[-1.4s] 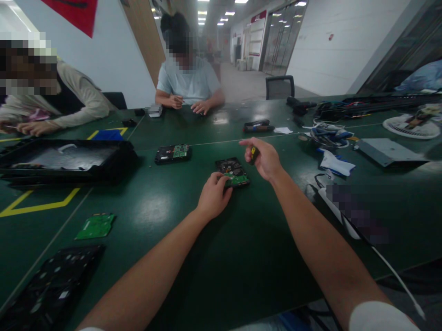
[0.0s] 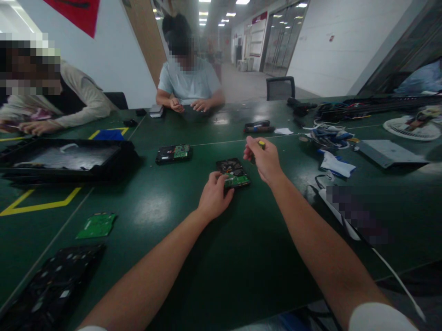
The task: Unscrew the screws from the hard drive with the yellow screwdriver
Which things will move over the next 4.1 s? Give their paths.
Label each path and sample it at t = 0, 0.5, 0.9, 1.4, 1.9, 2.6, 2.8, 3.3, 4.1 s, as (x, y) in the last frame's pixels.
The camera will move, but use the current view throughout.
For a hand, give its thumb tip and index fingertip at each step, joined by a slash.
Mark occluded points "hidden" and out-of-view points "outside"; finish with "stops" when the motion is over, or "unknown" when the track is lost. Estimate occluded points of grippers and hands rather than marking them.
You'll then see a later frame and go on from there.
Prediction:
yellow and black screwdriver: (260, 145) (255, 160) hidden hidden hidden hidden hidden (241, 230) (220, 226)
black hard drive: (232, 173) (232, 172) (229, 169) (229, 171) (229, 171) (251, 190) (253, 207) (221, 228) (200, 231)
green circuit board with white label: (238, 181) (237, 180) (228, 176) (228, 177) (227, 178) (257, 199) (263, 219) (238, 237) (217, 233)
black hard drive: (55, 285) (55, 285) (55, 285) (63, 279) (54, 264) (166, 196) (191, 181) (228, 168) (239, 179)
bright green circuit board: (97, 225) (97, 225) (97, 225) (97, 225) (102, 221) (196, 181) (220, 172) (255, 167) (260, 172)
left hand: (232, 189)/(229, 176) (226, 181)/(222, 172) (197, 203)/(197, 195) (110, 252)/(73, 244) (111, 230)/(91, 226) (200, 193)/(194, 178) (223, 182)/(216, 168) (258, 178)/(251, 163) (235, 166)/(229, 153)
right hand: (247, 135)/(248, 146) (244, 161)/(250, 158) (219, 178)/(240, 166) (222, 184)/(241, 158) (221, 183)/(241, 159) (255, 210)/(264, 179) (266, 231)/(263, 192) (245, 253)/(227, 204) (222, 248)/(202, 208)

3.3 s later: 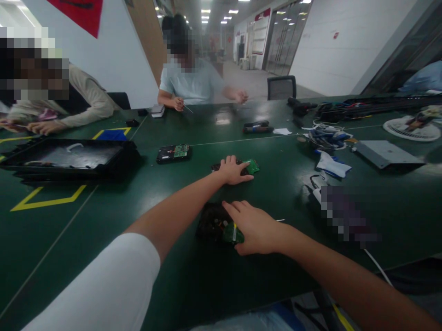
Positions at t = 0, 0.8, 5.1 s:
yellow and black screwdriver: (236, 227) (217, 223) (239, 195)
black hard drive: (218, 224) (202, 228) hidden
green circuit board with white label: (233, 234) (212, 230) hidden
black hard drive: (227, 167) (233, 178) (233, 178)
left hand: (255, 178)/(249, 163) (232, 166)/(227, 153) unknown
right hand: (239, 249)/(224, 202) (218, 243)/(200, 206) (231, 198)/(227, 196)

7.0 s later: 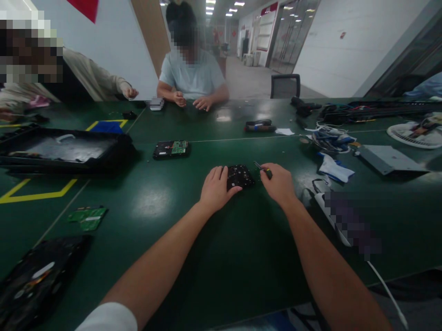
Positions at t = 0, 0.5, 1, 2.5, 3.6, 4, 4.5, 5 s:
yellow and black screwdriver: (268, 173) (275, 172) (284, 174) (270, 193) (263, 193) (260, 185) stops
black hard drive: (235, 178) (233, 180) (232, 181) (231, 185) (227, 184) stops
bright green circuit board: (260, 167) (267, 165) (274, 179) (249, 181) (240, 181) stops
left hand: (240, 186)/(229, 167) (235, 192)/(226, 168) (236, 191)/(227, 170) (228, 199)/(227, 166) (241, 206)/(239, 188) (240, 205)/(237, 188) (239, 204)/(235, 187) (237, 203)/(235, 187)
right hand: (263, 171)/(260, 168) (270, 169)/(268, 162) (276, 177)/(281, 166) (255, 174)/(255, 170) (247, 180)/(250, 174) (247, 182)/(249, 177) (246, 182)/(247, 173) (248, 180)/(247, 172)

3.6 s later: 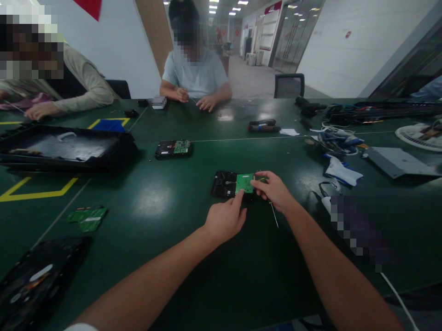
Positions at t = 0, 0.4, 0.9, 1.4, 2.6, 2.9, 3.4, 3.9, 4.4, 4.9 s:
yellow and black screwdriver: (269, 195) (265, 187) (261, 187) (261, 186) (268, 179) (268, 178) (269, 179) (268, 180) (268, 183) (267, 209)
right hand: (251, 181)/(254, 175) (251, 183)/(254, 179) (250, 184)/(252, 174) (252, 182)/(251, 173) (263, 177)/(262, 169) (263, 175)/(262, 170) (265, 175)/(262, 173) (264, 177)/(264, 179) (259, 180)/(259, 182) (242, 193)/(245, 196)

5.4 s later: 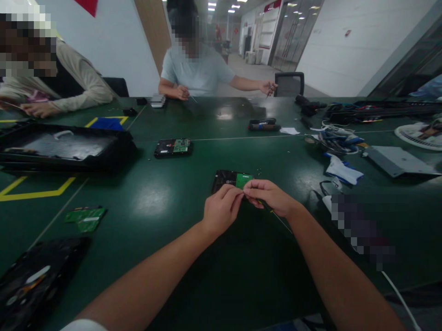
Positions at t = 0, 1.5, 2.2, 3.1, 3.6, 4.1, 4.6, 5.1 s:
yellow and black screwdriver: (268, 208) (259, 185) (259, 185) (259, 185) (259, 184) (254, 184) (248, 184) (221, 161)
left hand: (241, 195)/(243, 193) (234, 189)/(235, 191) (235, 186)/(237, 188) (235, 189)/(235, 192) (233, 190)/(236, 193) (238, 184)/(239, 183) (252, 195)/(245, 174) (226, 169)/(222, 145)
right hand: (244, 190)/(246, 195) (242, 183)/(249, 174) (242, 183)/(248, 175) (246, 182)/(249, 174) (246, 182)/(249, 174) unknown

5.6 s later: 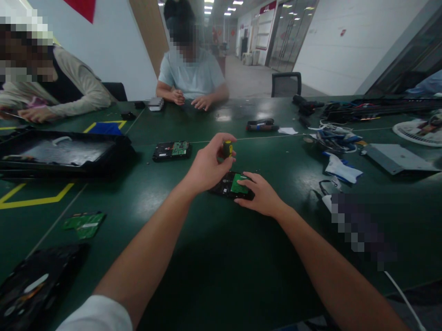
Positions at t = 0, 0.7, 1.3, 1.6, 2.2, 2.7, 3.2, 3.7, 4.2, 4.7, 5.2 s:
left hand: (231, 160)/(235, 141) (228, 163)/(233, 146) (229, 163)/(232, 145) (229, 163)/(231, 145) (229, 163)/(230, 148) stops

